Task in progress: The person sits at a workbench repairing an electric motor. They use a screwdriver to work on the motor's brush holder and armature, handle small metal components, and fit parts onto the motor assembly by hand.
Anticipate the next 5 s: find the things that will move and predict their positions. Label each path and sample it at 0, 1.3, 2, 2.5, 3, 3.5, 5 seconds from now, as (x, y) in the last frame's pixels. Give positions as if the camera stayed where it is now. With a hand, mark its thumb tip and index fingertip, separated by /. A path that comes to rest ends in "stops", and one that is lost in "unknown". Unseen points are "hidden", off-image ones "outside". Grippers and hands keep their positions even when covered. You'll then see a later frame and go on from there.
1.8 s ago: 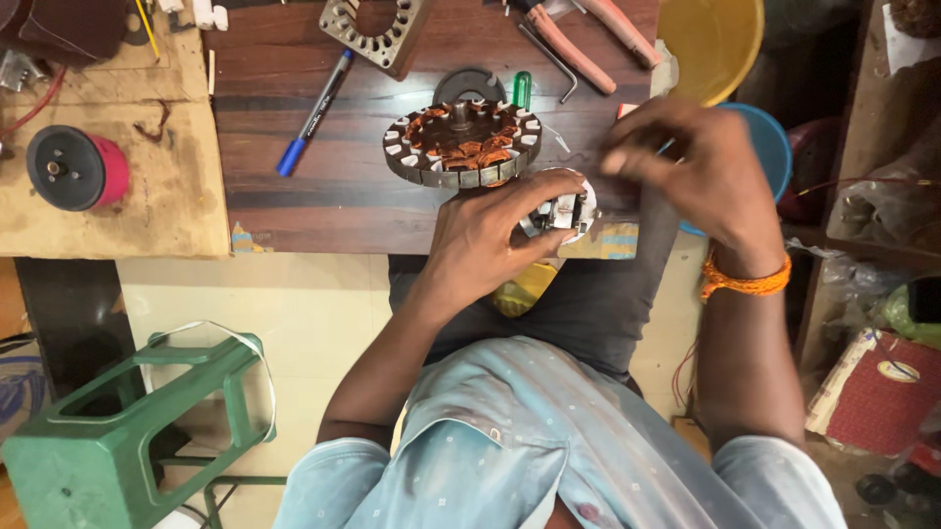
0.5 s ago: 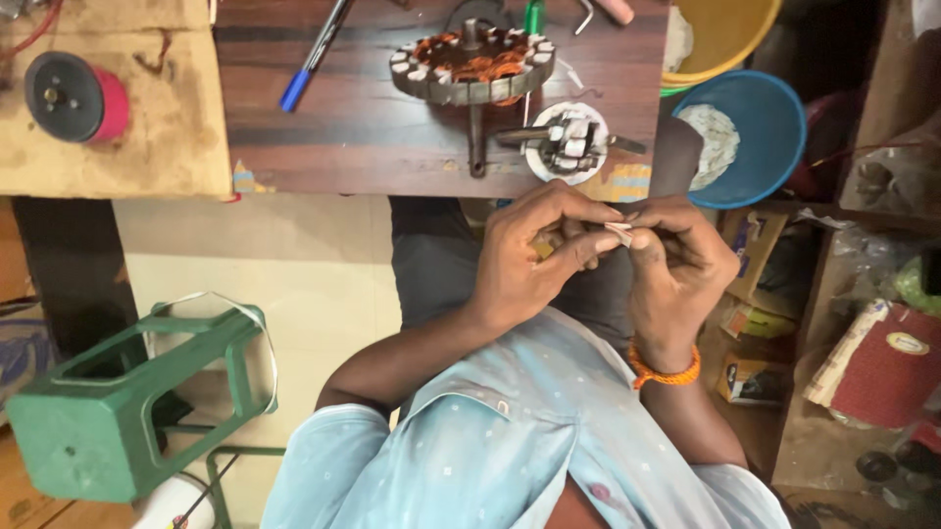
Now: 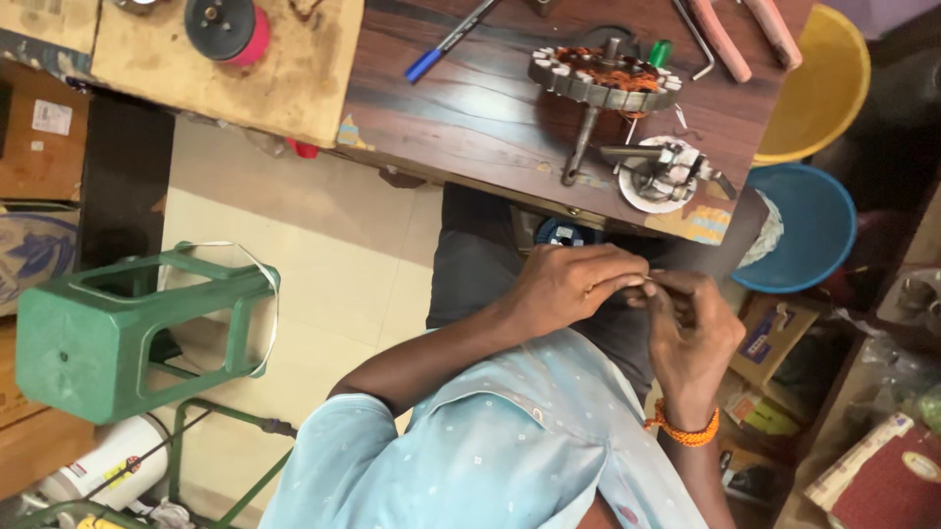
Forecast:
small white folded insulation piece: (648, 278) (604, 287) (619, 289) (606, 251) (602, 248) (589, 264) (640, 209)
left hand: (632, 280)/(640, 268) (595, 286)/(589, 280) (607, 304)/(626, 293) (607, 254)/(604, 235) (599, 245)/(590, 243) (593, 262)/(585, 250) (629, 181)/(690, 168)
right hand: (652, 285)/(659, 278) (606, 290)/(607, 279) (620, 293)/(616, 304) (618, 256)/(614, 259) (609, 246)/(613, 253) (598, 268)/(605, 266) (641, 214)/(651, 220)

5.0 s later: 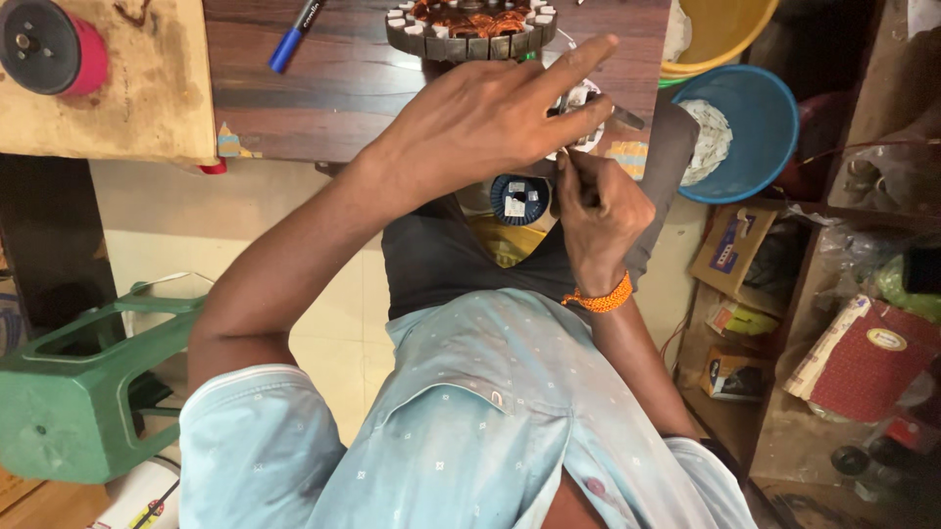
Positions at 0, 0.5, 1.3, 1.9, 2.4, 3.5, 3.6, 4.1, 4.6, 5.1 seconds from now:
small metal clamp assembly on white disc: (579, 112) (579, 94) (603, 91) (576, 90) (568, 99) (568, 104) (570, 104) (570, 106) (572, 103) (580, 104)
small white folded insulation piece: (563, 151) (584, 135) (592, 158) (598, 177) (554, 177) (567, 152) stops
left hand: (534, 127)/(590, 101) (554, 116)/(586, 95) (574, 119)/(625, 80) (583, 185)/(585, 142) (545, 187)/(543, 175) (518, 166)/(517, 166) (521, 171)/(520, 167) (531, 172)/(525, 167) (538, 168)/(533, 162) (542, 172)/(536, 168)
right hand: (565, 157)/(576, 161) (580, 141)/(591, 144) (596, 131)/(613, 141) (610, 180)/(610, 174) (613, 91)/(607, 112) (608, 68)/(598, 68) (600, 77)/(596, 76) (601, 90)/(592, 76) (600, 81)/(598, 76) (608, 66)/(632, 77)

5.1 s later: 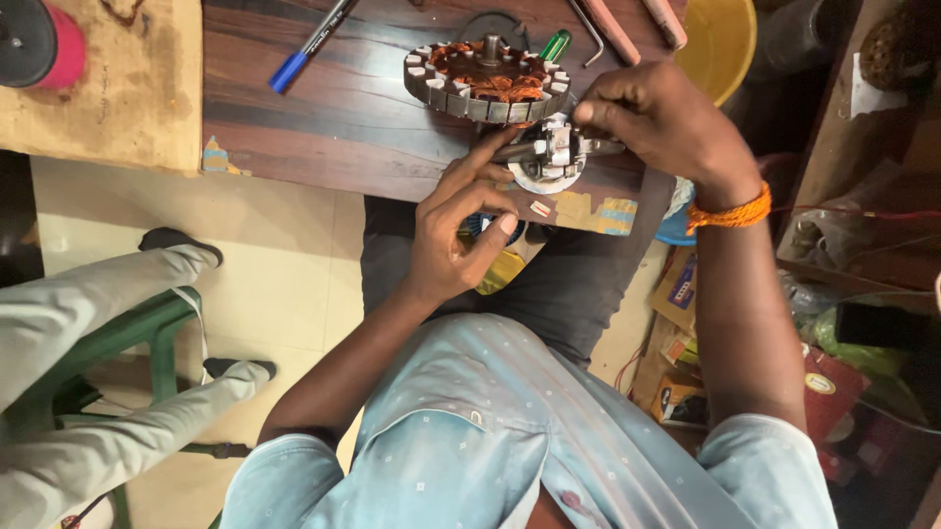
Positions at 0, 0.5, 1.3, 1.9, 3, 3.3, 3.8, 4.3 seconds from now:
small metal clamp assembly on white disc: (551, 153) (546, 157) (549, 157) (548, 153) (548, 153) (548, 153) (559, 145) (552, 133)
small white folded insulation piece: (540, 207) (540, 207) (540, 207) (550, 217) (556, 253) (553, 256) hidden hidden
left hand: (509, 220)/(503, 213) (501, 219)/(490, 214) (501, 233)/(494, 224) (526, 243)/(528, 212) (555, 254)/(553, 230) (547, 246)/(550, 228) (506, 173)/(568, 139) (526, 163)/(565, 119)
right hand: (582, 115)/(604, 128) (590, 162)/(585, 180) (560, 235)/(580, 214) (570, 213)/(578, 206) (574, 240)/(583, 245) (559, 248)/(571, 244) (543, 185)/(556, 193) (559, 171)/(575, 188)

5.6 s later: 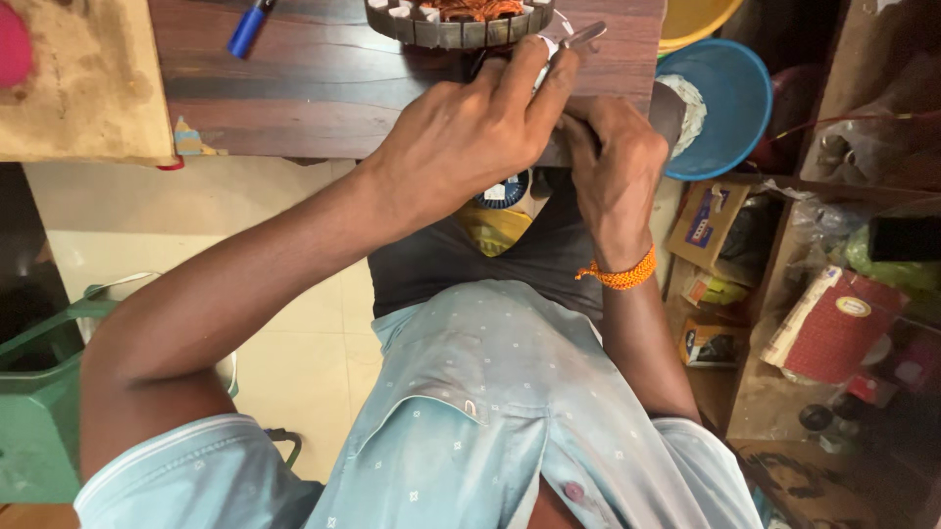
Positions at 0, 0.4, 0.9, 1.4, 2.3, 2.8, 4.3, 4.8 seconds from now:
small metal clamp assembly on white disc: (550, 62) (550, 72) (547, 88) (542, 98) (537, 110) (534, 103) hidden (545, 78)
metal L-shaped hex key: hidden outside (618, 26) (598, 70) (570, 135) (561, 130) (600, 137) (598, 4)
left hand: (504, 99)/(554, 42) (500, 104)/(556, 55) (532, 123)/(559, 84) (601, 27)/(601, 27) (581, 22)/(596, 4) (599, 25)/outside (611, 44)/(608, 7) (531, 111)/(520, 35)
right hand: (566, 122)/(569, 107) outside/(655, 6) (599, 51)/(628, 44) (647, 87)/(656, 68) (576, 164)/(575, 138) (575, 157)/(572, 135) (606, 154)/(616, 126) (577, 69)/(592, 45)

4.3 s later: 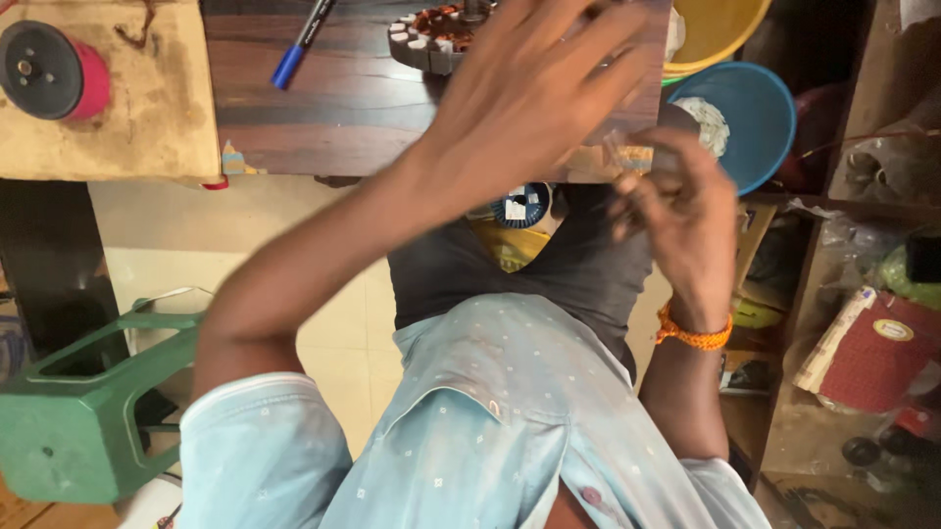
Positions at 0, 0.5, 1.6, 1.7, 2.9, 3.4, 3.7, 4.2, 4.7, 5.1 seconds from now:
small metal clamp assembly on white disc: hidden (560, 101) (573, 122) (573, 122) (575, 125) (570, 124) (570, 127) (572, 124) (571, 129) (562, 141)
metal L-shaped hex key: (615, 156) (611, 33) (642, 67) (641, 67) (647, 78) (645, 157) (633, 157) (635, 151) (723, 124) (624, 144)
left hand: (619, 67)/(615, 34) (546, 133)/(534, 62) (580, 145)/(574, 81) (582, 144)/(575, 81) (586, 144)/(580, 90) (582, 149)/(576, 93) (583, 148)/(575, 94) (580, 153)/(576, 95) (576, 155)/(574, 99) (566, 176)/(569, 117)
right hand: (621, 173)/(631, 145) (592, 93)/(606, 70) (601, 118)/(630, 97) (601, 118)/(630, 97) (641, 118)/(638, 104) (662, 172)/(663, 146) (657, 169)/(655, 146) (658, 157)/(652, 137) (731, 113)/(744, 110) (650, 148)/(657, 139)

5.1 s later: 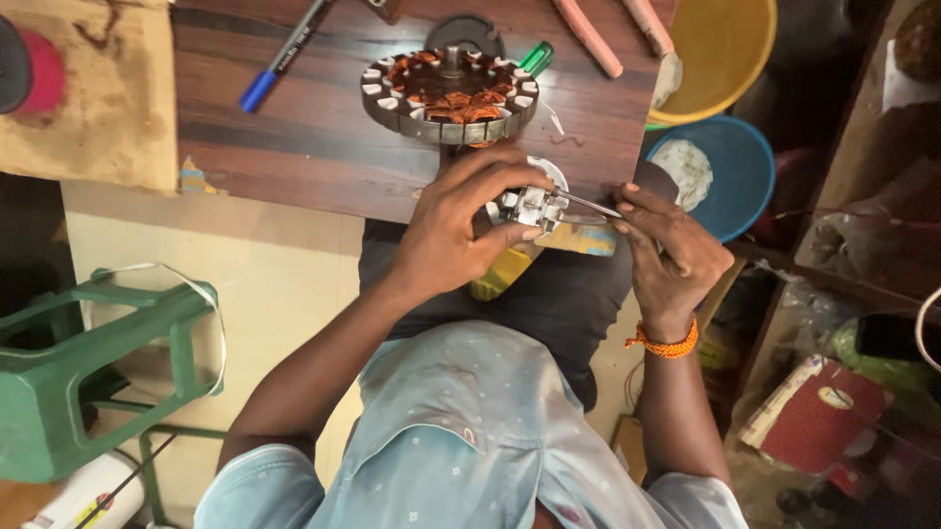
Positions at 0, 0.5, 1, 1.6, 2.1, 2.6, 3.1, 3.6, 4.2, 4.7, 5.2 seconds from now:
small metal clamp assembly on white disc: (532, 203) (533, 211) (542, 201) (554, 194) (547, 196) (552, 194) (570, 192) (573, 190) (545, 201) (536, 213) (535, 219)
metal L-shaped hex key: (595, 207) (593, 216) (616, 205) (627, 189) (630, 222) (625, 218) (627, 231) (638, 230) (692, 210) (600, 218) (602, 223)
left hand: (533, 236)/(541, 181) (529, 245)/(543, 190) (545, 236)/(551, 179) (558, 221)/(560, 169) (543, 217)/(557, 165) (547, 213)/(562, 164) (568, 215)/(581, 162) (568, 209)/(585, 159) (542, 233)/(558, 175) (530, 259)/(569, 179) (533, 267)/(564, 190)
right hand: (621, 214)/(628, 207) (614, 212)/(626, 216) (616, 254)/(636, 204) (664, 198)/(657, 198) (649, 226)/(655, 230) (678, 200)/(660, 232) (635, 238)/(653, 226) (654, 242)/(648, 230) (707, 218)/(679, 230) (607, 223)/(622, 210) (610, 228)/(629, 226)

